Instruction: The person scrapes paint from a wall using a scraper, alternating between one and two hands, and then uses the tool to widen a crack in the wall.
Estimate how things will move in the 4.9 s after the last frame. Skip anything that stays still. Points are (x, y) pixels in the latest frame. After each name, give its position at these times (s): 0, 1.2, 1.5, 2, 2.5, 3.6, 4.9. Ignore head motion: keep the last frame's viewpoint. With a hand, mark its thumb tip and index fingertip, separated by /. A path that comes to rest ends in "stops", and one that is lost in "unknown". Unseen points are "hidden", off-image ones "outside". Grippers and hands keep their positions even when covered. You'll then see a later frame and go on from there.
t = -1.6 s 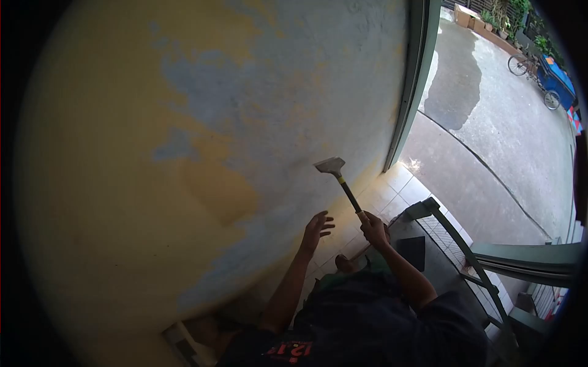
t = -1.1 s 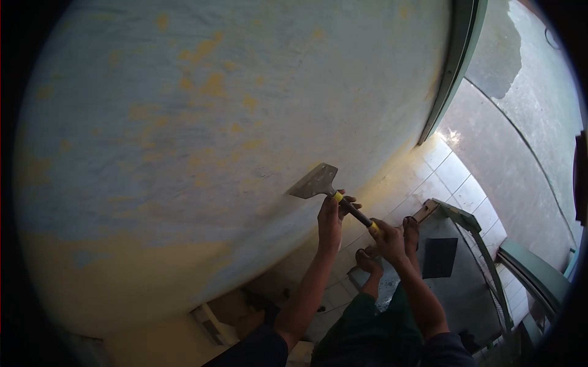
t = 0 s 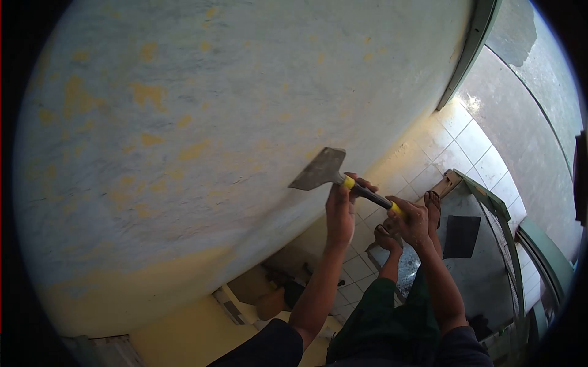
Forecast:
wide-blade paint scraper with black and yellow handle: (346, 182) (338, 185) (336, 185) (327, 187) (331, 184) (341, 181) (343, 182)
left hand: (343, 187)/(355, 176) (335, 193)/(349, 181) (333, 192)/(348, 182) (325, 195)/(341, 183) (326, 192)/(342, 179) (338, 185)/(353, 177) (338, 186)/(353, 177)

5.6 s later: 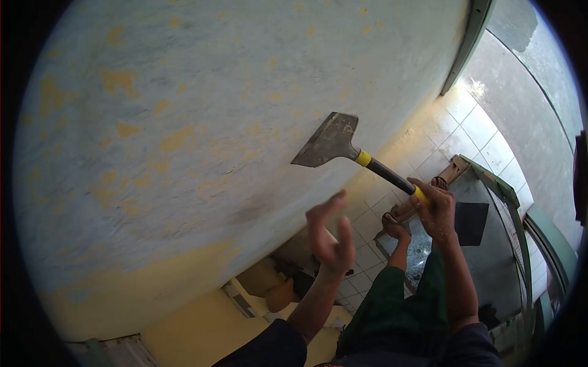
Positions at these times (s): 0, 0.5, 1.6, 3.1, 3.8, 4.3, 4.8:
wide-blade paint scraper with black and yellow handle: (362, 158) (340, 171) (308, 183) hidden hidden hidden hidden
left hand: (345, 217)/(334, 196) (394, 190)/(383, 190) (380, 193)/(359, 212) unknown
right hand: (412, 199)/(413, 180) (396, 205)/(397, 186) (377, 225)/(381, 203) outside/(319, 365) unknown

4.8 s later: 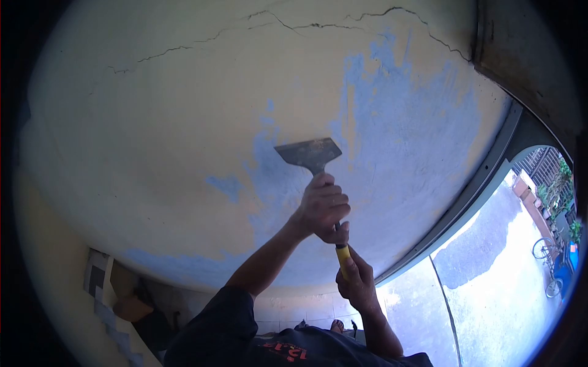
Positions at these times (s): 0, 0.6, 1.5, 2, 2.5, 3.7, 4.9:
wide-blade paint scraper with black and yellow handle: (320, 177) (318, 173) (303, 169) (302, 175) (298, 163) (283, 168) (276, 183)
left hand: (345, 223)/(334, 216) (344, 219)/(332, 213) (331, 218)/(314, 214) (324, 222)/(311, 216) (322, 214)/(308, 207) (306, 219)/(292, 215) (304, 229)/(286, 226)
right hand: (349, 256)/(340, 243) (347, 260)/(339, 242) (329, 263)/(320, 247) (328, 265)/(317, 252) (323, 259)/(312, 243) (305, 272)/(302, 250) (302, 269)/(298, 250)

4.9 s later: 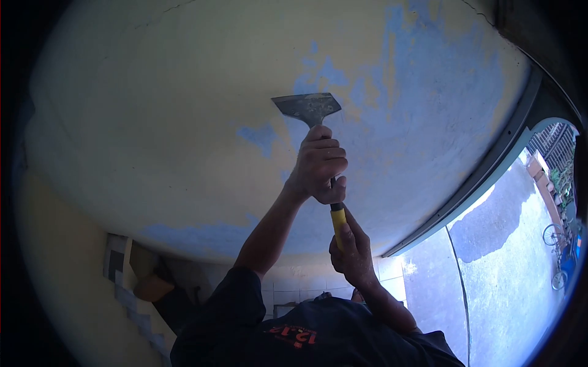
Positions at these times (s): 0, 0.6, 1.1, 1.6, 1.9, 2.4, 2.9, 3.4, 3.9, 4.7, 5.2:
wide-blade paint scraper with black and yellow handle: (317, 130) (317, 120) (314, 131) (310, 125) (312, 117) (313, 125) (312, 122) (312, 119) (312, 113) (320, 116) (340, 170)
left hand: (352, 176)/(329, 175) (344, 175)/(328, 166) (340, 182)/(328, 174) (345, 173)/(323, 170) (350, 167)/(325, 163) (339, 178)/(325, 172) (342, 175)/(324, 170) (342, 173)/(325, 167) (344, 172)/(329, 165) (352, 171)/(337, 163) (367, 206)/(357, 201)
right hand: (346, 223)/(337, 205) (347, 219)/(338, 201) (345, 225)/(335, 207) (342, 223)/(333, 206) (345, 221)/(335, 203) (342, 221)/(333, 203) (342, 223)/(334, 204) (343, 220)/(333, 202) (349, 221)/(339, 200) (355, 213)/(347, 194) (363, 240)/(359, 229)

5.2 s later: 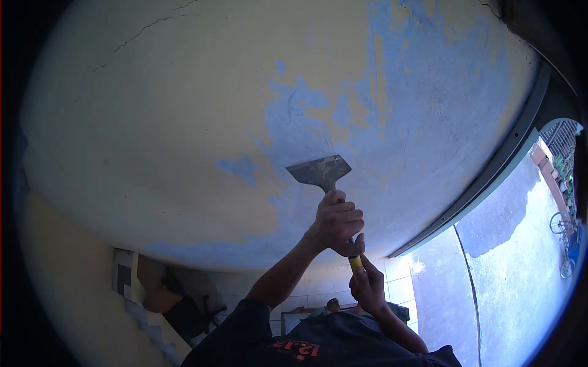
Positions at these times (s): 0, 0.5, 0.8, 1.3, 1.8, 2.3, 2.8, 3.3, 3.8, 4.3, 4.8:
wide-blade paint scraper with black and yellow handle: (332, 195) (329, 184) (318, 161) (340, 184) (322, 155) (336, 181) (338, 188) (331, 161) (335, 180) stops
left hand: (360, 235)/(349, 231) (359, 224)/(347, 221) (355, 211)/(340, 206) (368, 226)/(358, 223) (364, 208)/(349, 203) (367, 223)/(355, 219) (375, 233)/(358, 229) (369, 207)/(356, 203) (366, 223)/(356, 219) (360, 224)/(351, 218) (363, 220)/(353, 215)

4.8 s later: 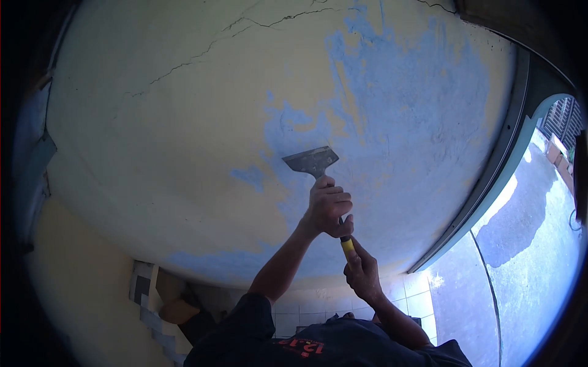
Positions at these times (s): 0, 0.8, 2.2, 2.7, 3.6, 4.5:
wide-blade paint scraper with black and yellow handle: (322, 180) (319, 173) (326, 178) (339, 179) (337, 160) (356, 176)
left hand: (349, 216)/(339, 211) (346, 211)/(334, 206) (352, 216)/(342, 211) (365, 220)/(354, 216) (366, 200)/(354, 196) (382, 212)/(373, 209)
right hand: (351, 250)/(347, 236) (349, 246)/(345, 232) (355, 247)/(350, 235) (365, 253)/(362, 240) (368, 238)/(362, 224) (380, 243)/(374, 231)

